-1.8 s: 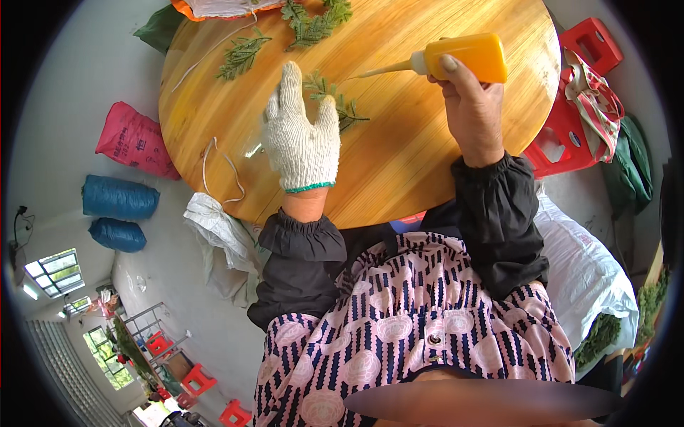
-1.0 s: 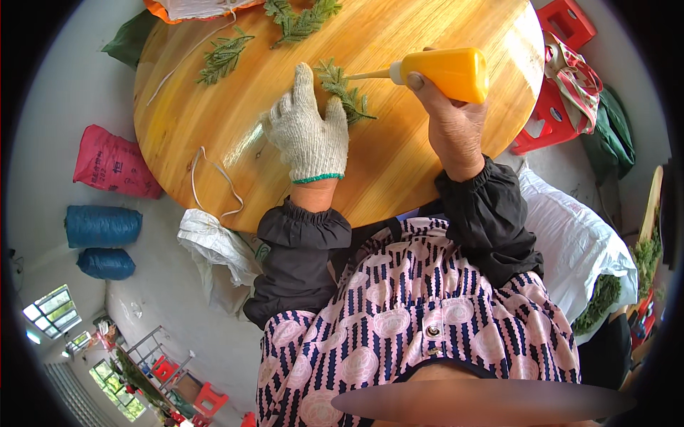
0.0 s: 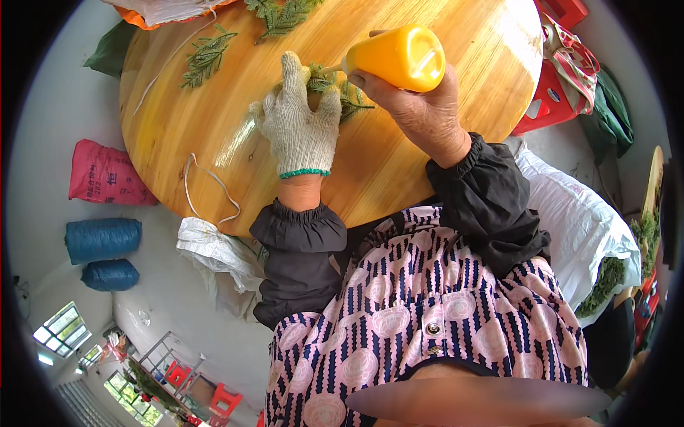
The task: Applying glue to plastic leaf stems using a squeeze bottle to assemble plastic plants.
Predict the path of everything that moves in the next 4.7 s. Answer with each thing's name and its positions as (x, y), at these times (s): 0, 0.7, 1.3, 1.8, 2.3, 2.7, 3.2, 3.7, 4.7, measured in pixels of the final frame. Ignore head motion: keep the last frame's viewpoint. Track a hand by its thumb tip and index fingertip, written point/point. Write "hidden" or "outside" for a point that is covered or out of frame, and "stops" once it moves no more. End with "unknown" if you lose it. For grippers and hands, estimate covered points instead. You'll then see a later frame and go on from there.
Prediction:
yellow squeeze glue bottle: (395, 59) (414, 81) (413, 93) (414, 99) (415, 85) (428, 84) (419, 116) (457, 138) (438, 106)
green plastic leaf sprig: (338, 90) (329, 97) (323, 99) (319, 100) (318, 103) (314, 106) (322, 104) (308, 105) (307, 102)
left hand: (333, 94)/(289, 56) (323, 100)/(298, 66) (313, 100)/(299, 69) (308, 101)/(299, 70) (302, 104)/(295, 73) (304, 108)/(297, 75) (310, 103)/(305, 75) (313, 126)/(317, 106) (306, 128)/(308, 111)
right hand: (354, 80)/(366, 52) (375, 101)/(384, 62) (372, 113)/(383, 73) (372, 117)/(385, 77) (370, 117)/(378, 86) (378, 110)/(387, 67) (379, 141)/(390, 96) (405, 160)/(427, 113) (401, 126)/(409, 92)

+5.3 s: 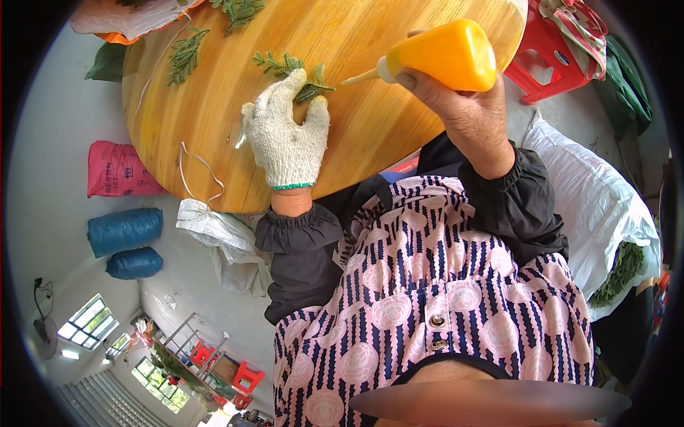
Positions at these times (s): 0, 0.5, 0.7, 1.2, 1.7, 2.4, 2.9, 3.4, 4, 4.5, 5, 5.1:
yellow squeeze glue bottle: (444, 57) outside outside outside outside outside outside (395, 0) (379, 7) (406, 23) (430, 51) (436, 55)
green plastic leaf sprig: (297, 73) (229, 76) (201, 80) hidden hidden (194, 78) stops
green plastic leaf sprig: (243, 12) (243, 12) (243, 12) (233, 5) (266, 24) (282, 32) (310, 54) (329, 51) stops
left hand: (305, 100)/(302, 80) (209, 102)/(200, 87) (165, 94)/(149, 79) (231, 27)/(206, 12) (189, 65)/(174, 41) (279, 43)/(263, 21) (278, 51)/(244, 29) (319, 59)/(262, 28) (328, 59)/(267, 26) (321, 59)/(271, 27) (320, 56)/(292, 28) (323, 58)/(295, 27)
right hand: (402, 82)/(406, 49) outside outside outside outside outside outside (355, 29)/(356, 4) (338, 43)/(344, 16) (364, 49)/(368, 22) (380, 69)/(392, 26) (386, 71)/(397, 30)

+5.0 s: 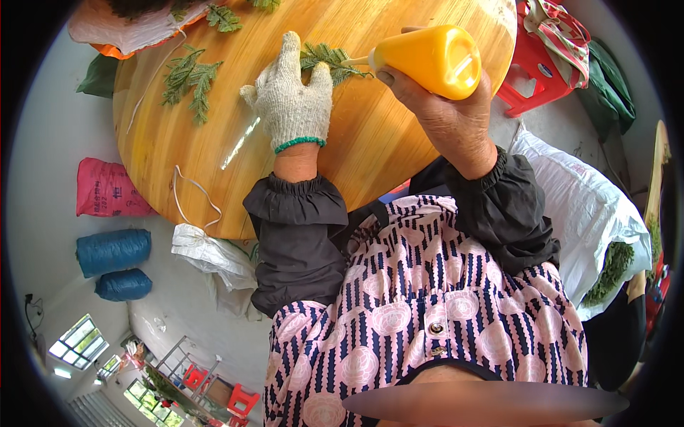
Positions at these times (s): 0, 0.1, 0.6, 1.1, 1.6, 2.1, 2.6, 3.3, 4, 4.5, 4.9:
yellow squeeze glue bottle: (430, 61) (434, 65) (449, 72) (477, 58) (476, 42) (464, 38) (466, 33) (350, 46) (341, 49) (369, 51) (400, 47)
green plastic leaf sprig: (331, 62) (331, 63) (330, 61) (319, 57) (187, 55) (195, 68) (208, 86) stops
green plastic leaf sprig: (223, 18) (223, 18) (223, 18) (223, 18) (223, 18) (235, 27) (293, 98) (297, 98) (295, 99) (301, 95) (304, 94)
left hand: (320, 68)/(293, 40) (322, 70)/(296, 40) (316, 65)/(291, 39) (300, 66)/(289, 42) (177, 60)/(154, 46) (231, 57)/(221, 35) (254, 121)/(224, 103) (302, 110)/(257, 94) (304, 110)/(263, 94) (303, 109)/(271, 84) (302, 112)/(274, 85)
right hand: (384, 78)/(395, 38) (389, 80)/(399, 42) (406, 85)/(417, 49) (456, 56)/(460, 43) (468, 35)/(466, 26) (455, 33)/(449, 25) (458, 28)/(454, 16) (318, 92)/(310, 46) (313, 98)/(309, 59) (340, 92)/(336, 49) (364, 85)/(360, 41)

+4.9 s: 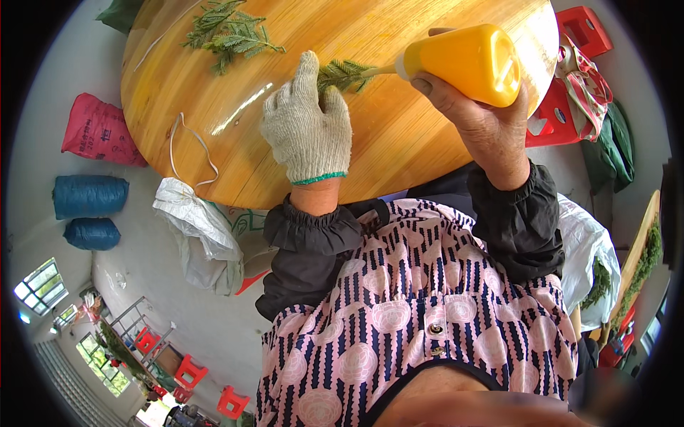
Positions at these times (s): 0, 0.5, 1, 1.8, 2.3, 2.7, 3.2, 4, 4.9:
yellow squeeze glue bottle: (464, 64) (486, 71) (501, 75) (515, 78) (515, 78) (517, 70) (455, 64) (478, 66) (512, 65)
green plastic leaf sprig: (344, 76) (351, 76) (353, 74) (253, 72) (196, 80) stops
green plastic leaf sprig: outside outside outside outside (327, 17) (356, 66) (360, 67) (367, 72) (364, 71)
green plastic leaf sprig: hidden hidden hidden hidden hidden (309, 76) (329, 77) (333, 73) (326, 77)
left hand: (330, 93)/(311, 58) (325, 93)/(318, 66) (318, 90)/(317, 67) outside (300, 42)/(307, 9) (301, 82)/(284, 51) (337, 86)/(323, 45) (335, 87)/(324, 52) (323, 93)/(314, 58)
right hand: (418, 87)/(427, 44) (444, 88)/(452, 49) (468, 83)/(475, 58) (512, 73)/(509, 64) (511, 74)/(504, 64) (516, 64)/(509, 52) (414, 86)/(422, 44) (438, 84)/(444, 47) (486, 72)/(493, 52)

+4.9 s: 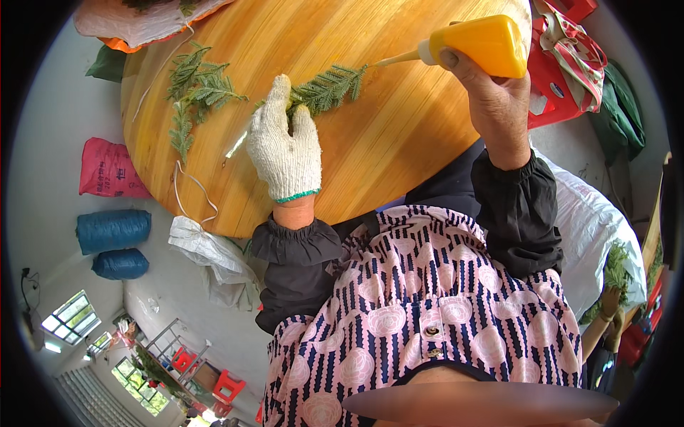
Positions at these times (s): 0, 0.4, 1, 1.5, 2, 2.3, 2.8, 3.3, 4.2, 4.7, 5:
yellow squeeze glue bottle: (478, 45) (494, 51) (481, 46) (477, 39) (480, 35) (480, 36) (346, 59) (323, 66) (349, 43) (369, 23) (387, 22)
green plastic leaf sprig: (333, 85) (333, 84) (254, 95) (232, 121) (265, 107) (276, 100) (283, 98) (277, 99) (284, 101) stops
green plastic leaf sprig: (299, 98) (265, 91) (194, 82) (147, 91) (166, 106) stops
left hand: (299, 115)/(282, 83) (327, 104)/(299, 68) (185, 105)/(168, 85) (136, 112)/(122, 98) (276, 127)/(248, 109) (262, 130)/(236, 105) (275, 134)/(243, 100) (277, 131)/(245, 97) (277, 135)/(248, 101) stops
right hand: (449, 59)/(455, 35) (486, 46)/(483, 34) (475, 39)/(466, 28) (468, 33)/(462, 23) (473, 30)/(470, 18) (473, 31)/(469, 19) (313, 98)/(319, 71) (296, 110)/(297, 79) (319, 81)/(322, 54) (337, 45)/(343, 15) (356, 38)/(360, 18)

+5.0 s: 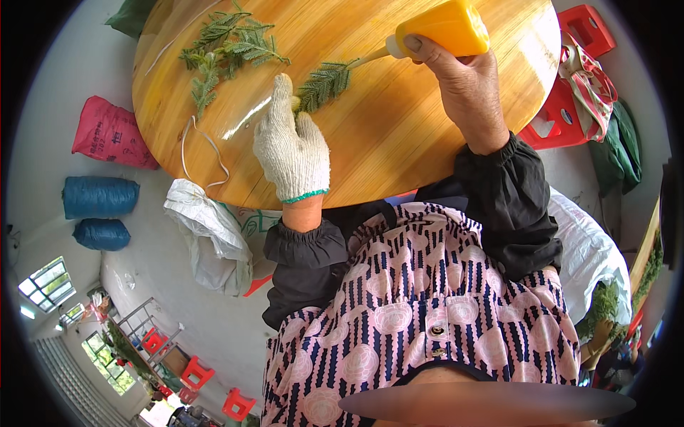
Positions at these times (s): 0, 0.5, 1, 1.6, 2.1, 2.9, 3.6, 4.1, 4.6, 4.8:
yellow squeeze glue bottle: (442, 31) (459, 31) (478, 44) (478, 54) (473, 49) (456, 42) (496, 41) (517, 79) (509, 86) (510, 84)
green plastic leaf sprig: (324, 83) (322, 82) (217, 55) hidden hidden hidden hidden hidden hidden hidden
bunch of green plastic sprigs: hidden hidden hidden (256, 32) (269, 25) (195, 36) hidden hidden hidden hidden
left hand: (300, 119)/(283, 78) (296, 118)/(279, 78) (203, 69)/(199, 46) (242, 25)/(242, 18) outside (162, 31)/(170, 20) (225, 216)/(222, 212) (155, 30)/outside outside outside
right hand: (413, 38)/(418, 21) (442, 35)/(437, 28) (471, 36)/(466, 28) (466, 48)/(463, 41) (461, 43)/(456, 37) (447, 33)/(443, 31) (466, 40)/(466, 30) (516, 76)/(501, 65) (511, 88)/(489, 76) (509, 83)/(490, 70)

